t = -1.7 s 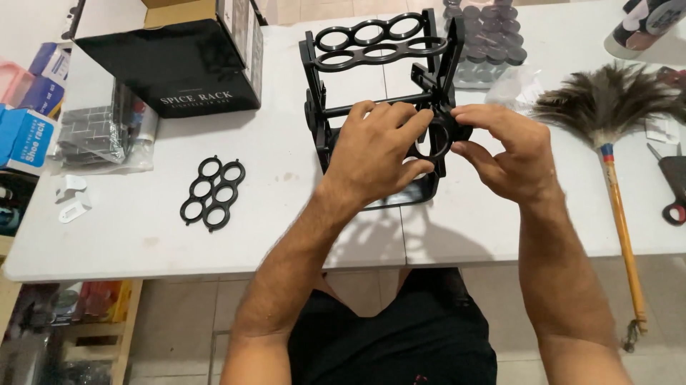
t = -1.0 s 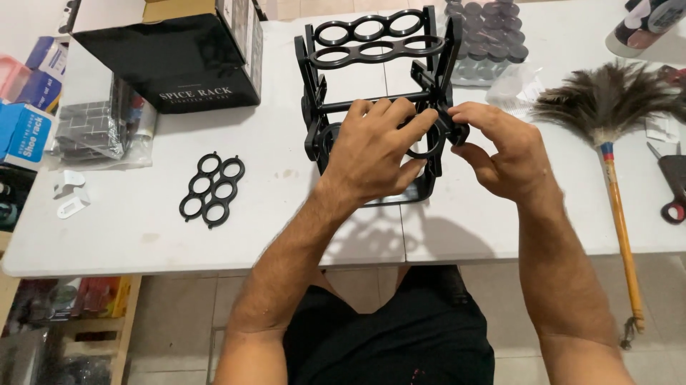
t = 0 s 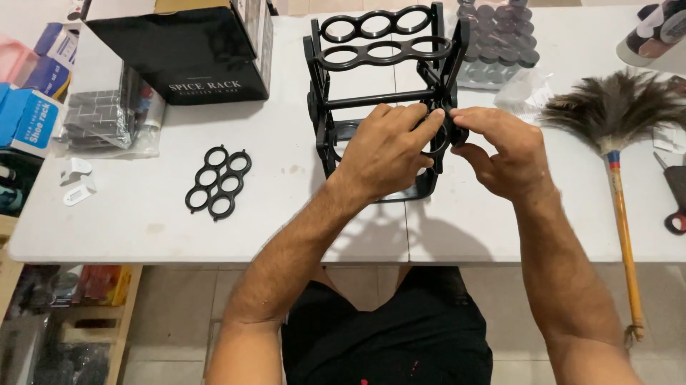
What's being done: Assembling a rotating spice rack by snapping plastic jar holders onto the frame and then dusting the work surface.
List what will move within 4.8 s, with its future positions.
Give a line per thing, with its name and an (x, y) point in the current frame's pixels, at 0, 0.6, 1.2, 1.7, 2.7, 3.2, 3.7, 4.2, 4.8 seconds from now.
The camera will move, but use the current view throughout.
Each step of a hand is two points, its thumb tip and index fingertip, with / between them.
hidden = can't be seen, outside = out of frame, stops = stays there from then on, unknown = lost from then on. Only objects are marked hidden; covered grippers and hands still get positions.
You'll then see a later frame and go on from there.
black rotating spice rack frame: (384, 99) (387, 109) (374, 106) (374, 106) (374, 106) (372, 106) (371, 106) (366, 110) (370, 105)
black three-ring jar holder: (397, 130) (353, 56) stops
black three-ring jar holder: (229, 184) (229, 184) (228, 173) (232, 182) (391, 166) (382, 141) (373, 139) stops
left hand: (429, 159)/(445, 113) (279, 201)/(273, 198) (236, 186)/(234, 191) (244, 195)/(241, 192) (320, 196)/(293, 170) (338, 162)/(316, 118) (333, 162)/(316, 118) (357, 172)/(341, 125) (416, 146)/(435, 105)
right hand: (447, 143)/(453, 117) (472, 79)/(486, 45) (482, 140)/(491, 128) (447, 186)/(467, 176) (402, 184)/(412, 148) (400, 160)/(403, 123) (392, 155)/(390, 118) (436, 164)/(458, 97) (437, 144)/(445, 118)

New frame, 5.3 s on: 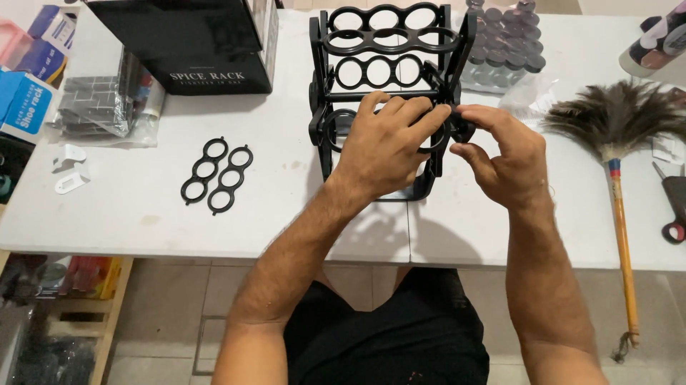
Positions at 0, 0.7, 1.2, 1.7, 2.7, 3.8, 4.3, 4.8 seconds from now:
black three-ring jar holder: (388, 129) (370, 40) stops
black three-ring jar holder: (230, 179) (230, 179) (230, 179) (225, 184) (370, 217) (376, 128) (371, 127) (381, 123)
left hand: (422, 154)/(448, 108) (454, 146)/(463, 109) (286, 192)/(283, 197) (229, 210)/(227, 206) (338, 241)/(329, 210) (344, 151)/(304, 108) (344, 163)/(291, 107) (431, 146)/(452, 93)
right hand: (451, 139)/(464, 112) (451, 134)/(469, 97) (473, 45)/(493, 19) (534, 109)/(511, 115) (385, 234)/(384, 188) (390, 147)/(389, 104) (398, 163)/(396, 87) (433, 153)/(448, 115)

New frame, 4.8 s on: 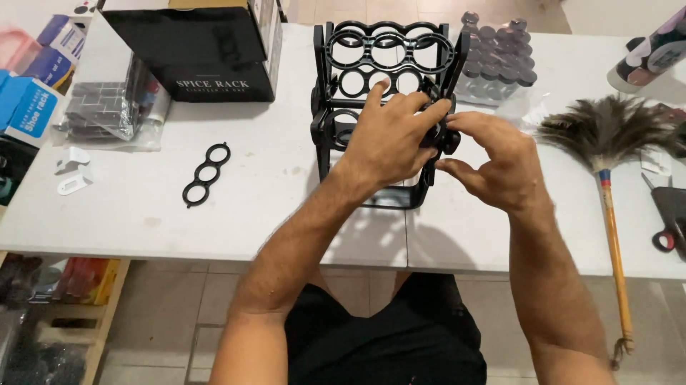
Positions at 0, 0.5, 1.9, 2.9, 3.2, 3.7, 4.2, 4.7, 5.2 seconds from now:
black three-ring jar holder: (384, 128) (383, 131) (389, 46) stops
black three-ring jar holder: (207, 174) (207, 174) (220, 202) (373, 161) (372, 169) (382, 161) (388, 129) (384, 130) (378, 128)
left hand: (430, 152)/(450, 102) (424, 158)/(444, 117) (246, 242)/(227, 231) (318, 164)/(315, 148) (313, 166)/(319, 175) (327, 166)/(333, 167) (326, 145)/(308, 109) (325, 149)/(307, 111) (312, 158)/(304, 110)
right hand: (432, 158)/(446, 121) (443, 147)/(456, 119) (508, 79)/(518, 73) (416, 146)/(401, 146) (406, 160)/(386, 154) (385, 165)/(392, 132) (388, 164)/(405, 112) (386, 163)/(397, 116) (371, 167)/(392, 118)

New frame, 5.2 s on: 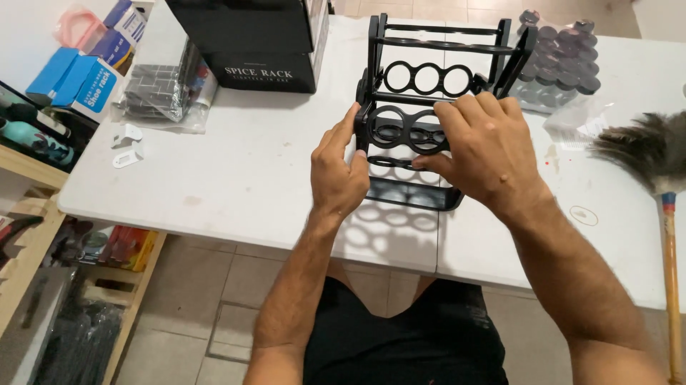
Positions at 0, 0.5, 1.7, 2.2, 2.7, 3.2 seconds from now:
black rotating spice rack frame: (432, 103) (439, 106) (448, 102) (441, 99) (432, 99) (430, 106)
left hand: (356, 154)/(353, 105) (492, 180)/(506, 113) (459, 153)/(440, 79) (345, 129)/(379, 58) (351, 182)/(350, 160) (380, 182)/(371, 172)
right hand: (415, 168)/(443, 119) (490, 156)/(504, 125) (528, 155)/(547, 115) (574, 162)/(540, 82) (509, 182)/(503, 164) (429, 207)/(469, 174)

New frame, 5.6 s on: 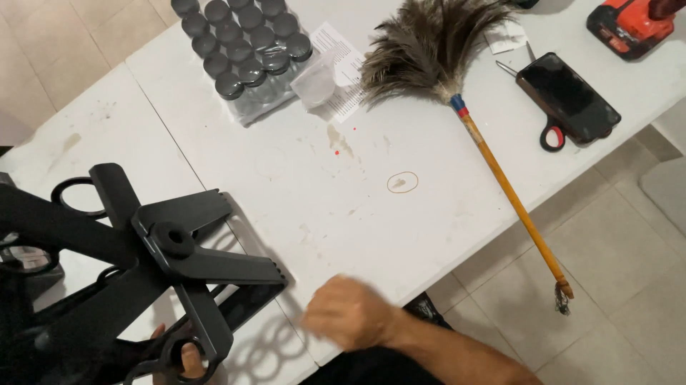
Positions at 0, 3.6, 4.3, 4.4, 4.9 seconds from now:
black rotating spice rack frame: (118, 273) (48, 254) stops
feather duster with wooden handle: (459, 106) outside (462, 94) (466, 107) (466, 107)
thin rubber band: (402, 182) hidden outside outside outside
left hand: (206, 378)/(210, 368) outside outside outside outside
right hand: (317, 314)/(315, 315) (351, 379)/(350, 368) (500, 183)/(513, 163) (431, 240)/(430, 221) outside

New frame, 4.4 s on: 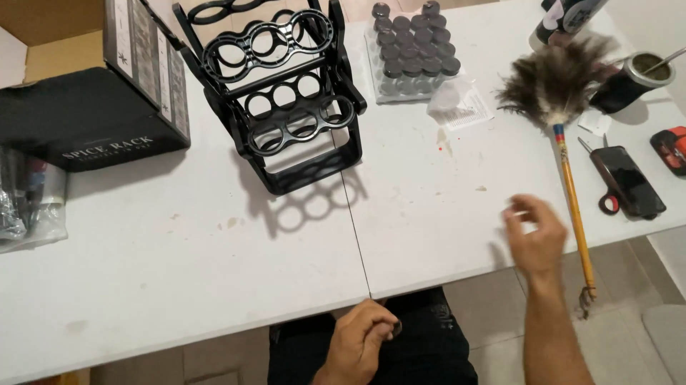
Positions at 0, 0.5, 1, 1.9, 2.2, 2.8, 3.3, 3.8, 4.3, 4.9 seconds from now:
black rotating spice rack frame: (281, 83) (281, 83) (281, 83) (268, 85) (258, 79) (263, 82) (259, 87) (259, 87) (274, 74) (222, 33)
thin rubber band: (394, 327) (358, 298) (391, 248) (436, 210) stops
left hand: (385, 320)/(395, 321) (349, 292)/(356, 292) (334, 265)/(340, 261) (251, 160)/(250, 156) (265, 174)/(229, 152) (267, 169)/(244, 144) (223, 164)/(189, 138) (241, 171)/(224, 150) (243, 149)/(240, 138) (201, 93)/(184, 88)
right hand: (509, 212)/(512, 199) (357, 292)/(362, 297) (394, 247)/(394, 240) (428, 227)/(430, 223) (426, 228)/(427, 227) (425, 229)/(425, 228) (427, 229)/(426, 228) (425, 231)/(426, 228) (423, 233)/(423, 232) (422, 232)/(422, 234)

